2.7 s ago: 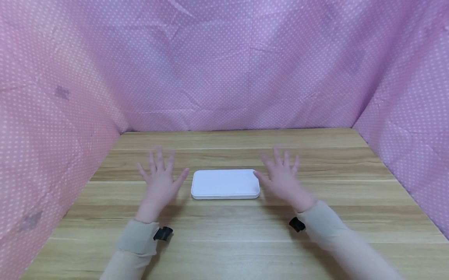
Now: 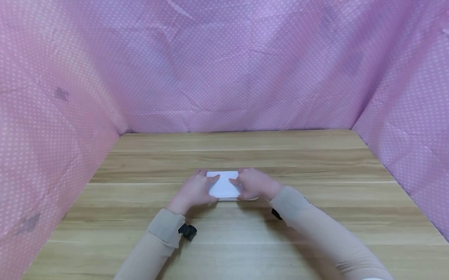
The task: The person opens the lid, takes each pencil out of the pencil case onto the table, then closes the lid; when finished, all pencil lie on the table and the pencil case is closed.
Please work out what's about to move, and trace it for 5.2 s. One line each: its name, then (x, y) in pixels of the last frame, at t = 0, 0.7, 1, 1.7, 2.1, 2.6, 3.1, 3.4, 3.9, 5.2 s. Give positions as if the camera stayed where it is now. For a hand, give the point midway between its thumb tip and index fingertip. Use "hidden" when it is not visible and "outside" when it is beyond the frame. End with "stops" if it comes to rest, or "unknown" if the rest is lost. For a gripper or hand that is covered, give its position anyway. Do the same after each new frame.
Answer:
white pencil case lid: (224, 184) (224, 182) (224, 182) (224, 176) (225, 174) (225, 167) (224, 160) (225, 157) stops
left hand: (216, 189) (217, 188) (216, 188) (206, 184) (204, 180) (197, 174) (198, 176) (200, 182) unknown
right hand: (232, 191) (232, 190) (232, 190) (234, 183) (234, 179) (235, 164) (240, 155) (238, 157) (237, 158) (228, 166)

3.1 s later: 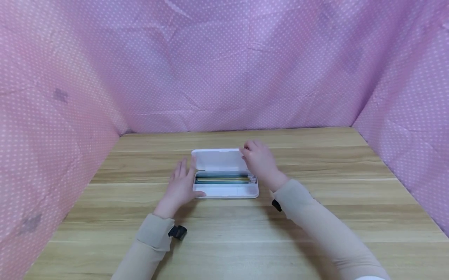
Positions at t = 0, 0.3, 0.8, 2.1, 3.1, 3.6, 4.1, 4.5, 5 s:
right hand: (239, 154) (237, 156) (236, 157) (227, 165) (226, 183) (227, 183) (227, 185) (227, 183) (223, 177)

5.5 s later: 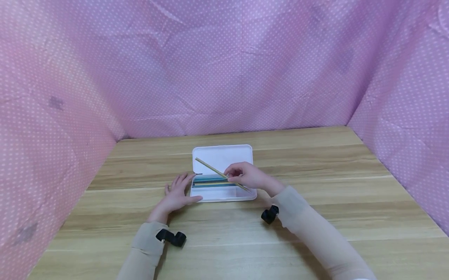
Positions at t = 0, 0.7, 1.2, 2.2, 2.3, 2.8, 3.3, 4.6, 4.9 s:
yellow pencil: (222, 174) (252, 170) (268, 161) (267, 171) stops
right hand: (224, 180) (251, 172) (267, 164) (266, 174) (265, 173) (265, 174) (264, 175) (260, 167) (252, 169)

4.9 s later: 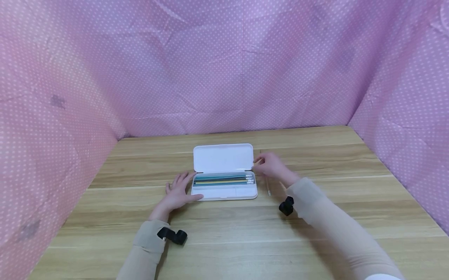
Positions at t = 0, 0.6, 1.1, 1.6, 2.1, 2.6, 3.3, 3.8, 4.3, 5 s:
black striped pencil: hidden hidden hidden (223, 179) (223, 179) (223, 179) (223, 177) (222, 177) (220, 172) (224, 163)
right hand: (252, 168) (233, 176) (223, 176) (221, 178) (221, 180) (222, 180) (223, 179) (222, 178) (219, 174) (223, 166)

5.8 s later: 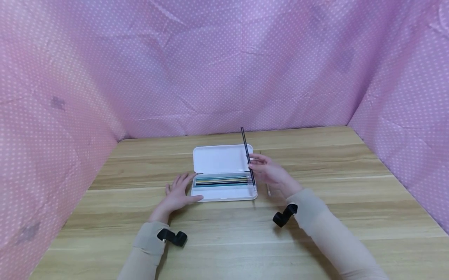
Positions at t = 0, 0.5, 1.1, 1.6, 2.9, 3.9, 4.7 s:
black striped pencil: (248, 158) (271, 158) (274, 168) (272, 170) (271, 173) stops
right hand: (246, 162) (270, 159) (272, 168) (270, 172) (270, 173) (268, 175) (250, 168)

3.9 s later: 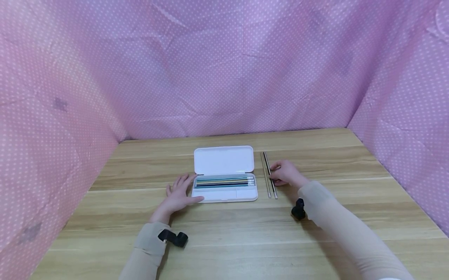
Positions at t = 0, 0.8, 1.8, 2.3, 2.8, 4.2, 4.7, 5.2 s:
yellow pencil: (224, 182) (224, 182) (224, 182) (224, 182) (224, 182) (222, 178) (223, 167) (237, 166)
right hand: (269, 176) (251, 169) (225, 179) (225, 180) (226, 182) (224, 181) (222, 172) (235, 169)

